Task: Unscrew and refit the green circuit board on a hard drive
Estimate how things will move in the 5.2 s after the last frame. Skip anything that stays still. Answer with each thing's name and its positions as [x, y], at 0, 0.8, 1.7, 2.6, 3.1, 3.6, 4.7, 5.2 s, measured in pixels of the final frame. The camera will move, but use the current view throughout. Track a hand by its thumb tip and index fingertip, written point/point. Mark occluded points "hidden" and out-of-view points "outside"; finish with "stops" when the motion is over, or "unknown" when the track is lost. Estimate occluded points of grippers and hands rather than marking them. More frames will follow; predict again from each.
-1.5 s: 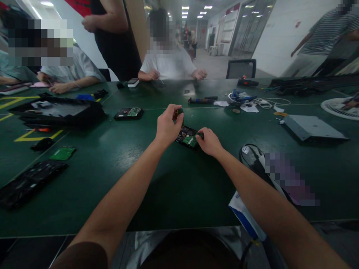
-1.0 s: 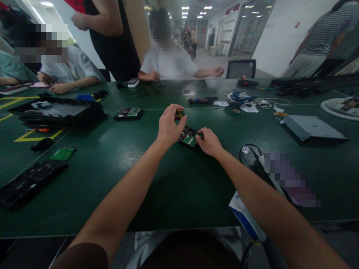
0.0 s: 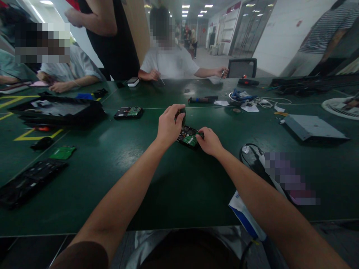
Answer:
black and yellow screwdriver: [181, 117] [179, 116] [180, 116] [177, 117] [175, 118] [177, 116] [173, 112] hidden
left hand: [182, 114]/[186, 108] [184, 114]/[183, 108] [186, 115]/[186, 109] [179, 113]/[182, 108] [186, 113]/[179, 110] [184, 114]/[183, 108] [180, 109]/[177, 103] [173, 125]/[176, 124]
right hand: [198, 134]/[199, 132] [198, 135]/[199, 132] [198, 135]/[198, 132] [198, 135]/[199, 132] [198, 134]/[199, 132] [198, 134]/[199, 132] [214, 135]/[214, 136] [197, 138]/[197, 139]

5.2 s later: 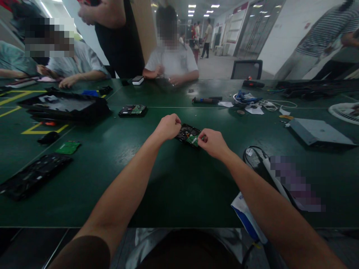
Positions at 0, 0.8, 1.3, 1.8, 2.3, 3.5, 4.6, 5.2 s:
left hand: [177, 124]/[180, 124] [181, 131]/[175, 129] [180, 133]/[175, 133] [180, 133]/[176, 134] [180, 133]/[176, 133] [179, 133]/[173, 138] [185, 133]/[184, 138] [172, 121]/[174, 114]
right hand: [200, 138]/[200, 139] [195, 141]/[194, 142] [197, 142]/[196, 142] [196, 141]/[196, 141] [197, 140]/[198, 141] [204, 132]/[202, 128] [198, 136]/[198, 132] [191, 155]/[190, 139]

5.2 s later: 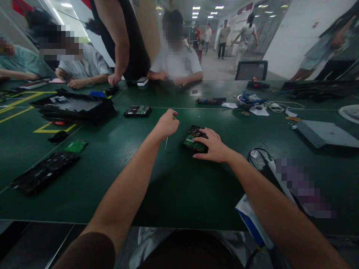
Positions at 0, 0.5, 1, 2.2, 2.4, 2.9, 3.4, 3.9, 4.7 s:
black and yellow screwdriver: [169, 132] [178, 116] [179, 115] [182, 117] [181, 117] [182, 117] stops
left hand: [176, 122]/[178, 115] [181, 112]/[181, 104] [184, 114]/[184, 105] [187, 116]/[189, 106] [187, 116]/[189, 106] [188, 117]/[189, 106] [189, 117]/[190, 107] [194, 118]/[196, 111] [195, 117]/[194, 113]
right hand: [195, 157]/[193, 140] [196, 155]/[194, 139] [196, 154]/[193, 139] [195, 147]/[192, 139] [197, 143]/[193, 138] [197, 143]/[192, 137] [195, 144]/[193, 136] [196, 146]/[194, 138] [196, 147]/[193, 138]

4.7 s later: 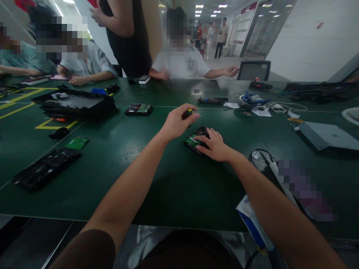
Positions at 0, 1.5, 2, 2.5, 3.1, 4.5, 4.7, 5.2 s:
left hand: [198, 116]/[197, 112] [197, 111]/[199, 112] [189, 110]/[193, 113] [190, 110]/[193, 114] [191, 109]/[193, 112] [188, 109]/[191, 113] [190, 110]/[193, 114] [191, 110]/[194, 114]

